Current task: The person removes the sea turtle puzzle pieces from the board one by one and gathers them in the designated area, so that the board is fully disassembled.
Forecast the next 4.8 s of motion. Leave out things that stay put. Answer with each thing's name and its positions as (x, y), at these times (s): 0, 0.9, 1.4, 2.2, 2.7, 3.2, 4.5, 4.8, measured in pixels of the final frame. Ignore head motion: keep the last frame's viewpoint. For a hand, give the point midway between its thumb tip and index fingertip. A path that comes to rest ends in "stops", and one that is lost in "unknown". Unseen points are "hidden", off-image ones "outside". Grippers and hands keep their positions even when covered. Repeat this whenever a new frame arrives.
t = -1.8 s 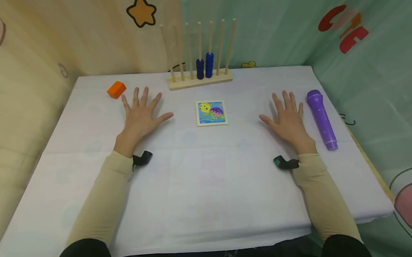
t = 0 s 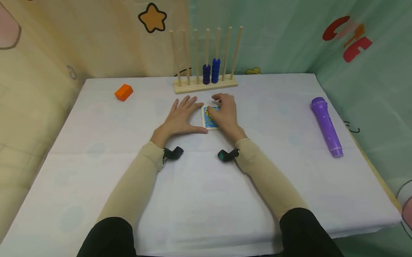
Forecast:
puzzle piece with yellow turtle face: (208, 111) (211, 111) (210, 110) (210, 108) (222, 101) (239, 101) stops
right hand: (209, 101) (206, 108) (205, 108) (205, 105) (221, 94) (240, 94) (214, 105) (212, 107)

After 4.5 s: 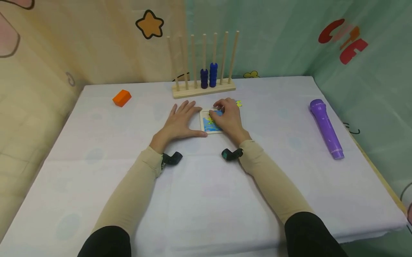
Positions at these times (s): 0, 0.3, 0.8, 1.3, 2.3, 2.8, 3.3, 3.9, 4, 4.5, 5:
yellow and blue edge puzzle piece: (215, 113) (215, 113) (213, 113) (215, 114) (218, 117) (224, 113) (228, 110) (247, 101) (250, 102) (245, 102) (247, 104)
right hand: (211, 108) (209, 111) (209, 110) (209, 111) (214, 117) (223, 113) (228, 109) (252, 99) stops

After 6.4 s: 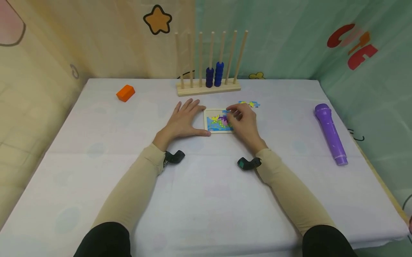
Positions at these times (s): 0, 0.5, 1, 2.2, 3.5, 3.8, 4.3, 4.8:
blue corner puzzle piece with purple tip: (226, 113) (227, 116) hidden hidden (259, 96) (264, 100) (267, 104) hidden
right hand: (226, 111) (221, 116) (223, 109) (225, 106) (261, 92) (266, 95) (272, 97) (251, 97)

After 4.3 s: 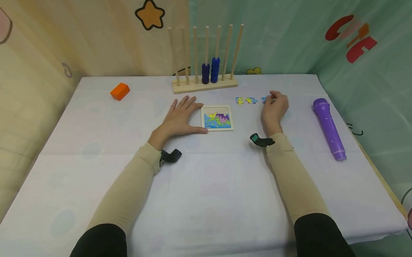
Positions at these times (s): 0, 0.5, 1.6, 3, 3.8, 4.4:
right hand: (269, 93) (248, 93) (212, 114) (208, 114) (207, 114) (205, 111)

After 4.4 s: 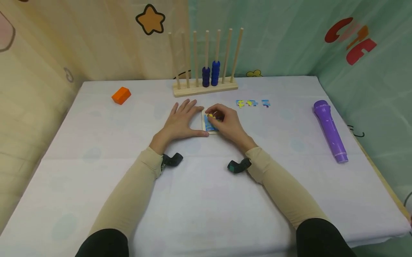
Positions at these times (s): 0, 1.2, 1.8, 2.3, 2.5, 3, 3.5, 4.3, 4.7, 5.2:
blue puzzle piece with yellow tab: (209, 117) (211, 114) (235, 111) (243, 114) (244, 113) hidden hidden (247, 114) stops
right hand: (206, 114) (208, 112) (235, 106) (246, 110) (245, 111) (234, 112) (219, 119) (217, 121) (217, 118) (216, 117)

